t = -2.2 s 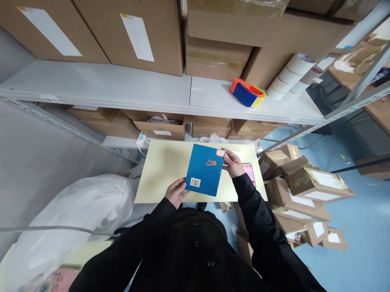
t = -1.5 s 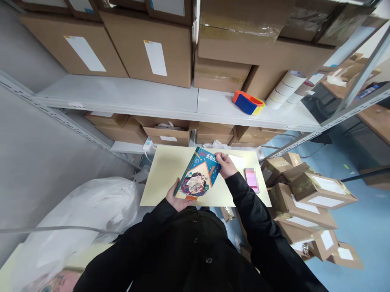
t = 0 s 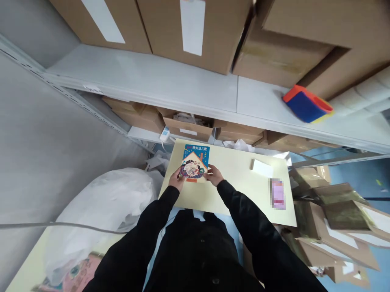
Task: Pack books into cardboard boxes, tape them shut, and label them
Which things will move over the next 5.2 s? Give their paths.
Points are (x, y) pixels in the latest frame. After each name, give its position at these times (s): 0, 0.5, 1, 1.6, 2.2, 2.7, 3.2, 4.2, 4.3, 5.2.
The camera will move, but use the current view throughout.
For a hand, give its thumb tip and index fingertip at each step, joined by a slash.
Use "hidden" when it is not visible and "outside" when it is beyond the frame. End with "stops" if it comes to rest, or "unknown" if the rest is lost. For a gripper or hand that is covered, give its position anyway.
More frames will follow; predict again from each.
blue children's book: (194, 163) (184, 154) stops
orange and blue tape dispenser: (307, 105) (307, 105) (307, 105) (307, 105) (307, 105) (307, 105) (307, 107) (251, 187) stops
left hand: (185, 177)/(183, 167) (173, 166)/(172, 159) (172, 166)/(170, 158) (186, 172)/(184, 165) (235, 180)/(230, 170) (325, 137)/(305, 129) unknown
right hand: (202, 175)/(204, 165) (190, 164)/(190, 162) (190, 164)/(192, 158) (207, 183)/(209, 175) (256, 190)/(254, 183) (340, 118)/(334, 114) (320, 109)/(326, 102) (255, 197)/(260, 190) (254, 197)/(260, 190) (221, 227)/(214, 223)

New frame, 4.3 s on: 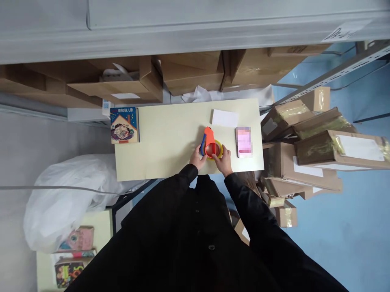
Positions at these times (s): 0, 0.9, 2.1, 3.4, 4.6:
translucent white foam wrap sheet: hidden hidden outside outside (119, 172)
left hand: (207, 156)/(201, 145) (146, 196)/(145, 190) (81, 206)/(80, 196) (75, 225)/(84, 216) unknown
right hand: (213, 155)/(222, 145) (167, 193)/(163, 190) (96, 196)/(100, 195) (100, 211)/(96, 211) (193, 168)/(198, 160)

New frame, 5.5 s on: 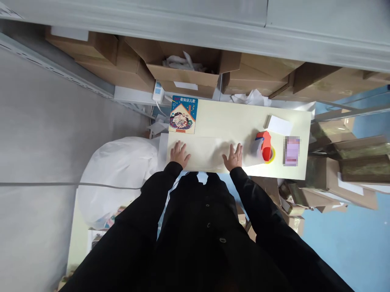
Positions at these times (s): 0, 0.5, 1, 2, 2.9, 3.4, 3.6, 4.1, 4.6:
blue children's book: (183, 115) (182, 113) (200, 119) (228, 147) (227, 150) (230, 154) (240, 155) (222, 155) (220, 154)
translucent white foam wrap sheet: (208, 152) (196, 146) (196, 146) (219, 151) (214, 151) (213, 148) (216, 157) (209, 154) (219, 151)
left hand: (188, 154)/(184, 143) (175, 124)/(172, 121) (187, 136)/(183, 126) (182, 149)/(183, 134) (220, 166)/(223, 150) (221, 169)/(226, 154) (234, 165)/(236, 153) (212, 152)/(211, 149) (210, 152)/(205, 144)
right hand: (223, 154)/(229, 144) (185, 124)/(189, 119) (210, 130)/(212, 123) (239, 155)/(238, 148) (234, 158)/(239, 155) (239, 159)/(245, 157) (243, 161)/(248, 157) (215, 166)/(218, 154) (225, 162)/(233, 154)

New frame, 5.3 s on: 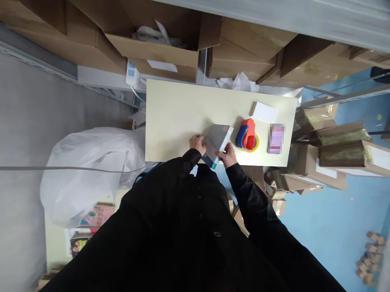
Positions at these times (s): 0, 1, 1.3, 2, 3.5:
blue children's book: (217, 145) (193, 140) (188, 143) (173, 140) (154, 98)
translucent white foam wrap sheet: (207, 143) (189, 140) (187, 142) (173, 139) (154, 98)
left hand: (205, 143)/(206, 139) (192, 153)/(189, 142) (181, 140)/(185, 139) (169, 147)/(162, 141) (146, 126)/(142, 121)
right hand: (215, 151)/(223, 145) (204, 147)/(208, 142) (186, 150)/(195, 143) (185, 155)/(193, 145) (180, 136)/(186, 130)

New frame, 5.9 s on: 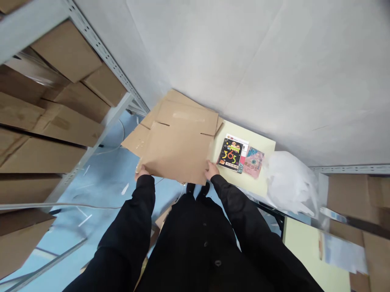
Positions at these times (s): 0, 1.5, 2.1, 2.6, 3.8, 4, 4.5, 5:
brown cardboard box: (180, 142) (328, 256) outside outside outside outside outside outside
left hand: (144, 164)/(143, 162) (329, 247)/(337, 256) outside outside outside outside outside outside
right hand: (205, 172)/(207, 162) outside outside outside outside outside outside outside

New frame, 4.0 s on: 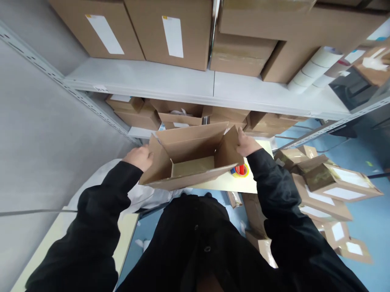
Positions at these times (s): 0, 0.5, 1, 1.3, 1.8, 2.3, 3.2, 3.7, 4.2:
brown cardboard box: (192, 156) (203, 157) (197, 160) (195, 161) (197, 159) (201, 139) (200, 146) (198, 154) (199, 158)
left hand: (154, 155)/(151, 153) (166, 154)/(164, 149) (166, 152)/(165, 148) (163, 155)/(161, 151) (167, 150)/(165, 150) (167, 134)/(166, 134) (170, 140)/(168, 138) (177, 157)/(177, 151) (172, 181)/(174, 168)
right hand: (237, 147)/(238, 129) (244, 154)/(246, 141) (235, 161)/(237, 146) (233, 165)/(233, 151) (234, 153)/(235, 140) (240, 142)/(242, 128) (235, 149)/(236, 134) (221, 160)/(223, 153) (231, 166)/(222, 168)

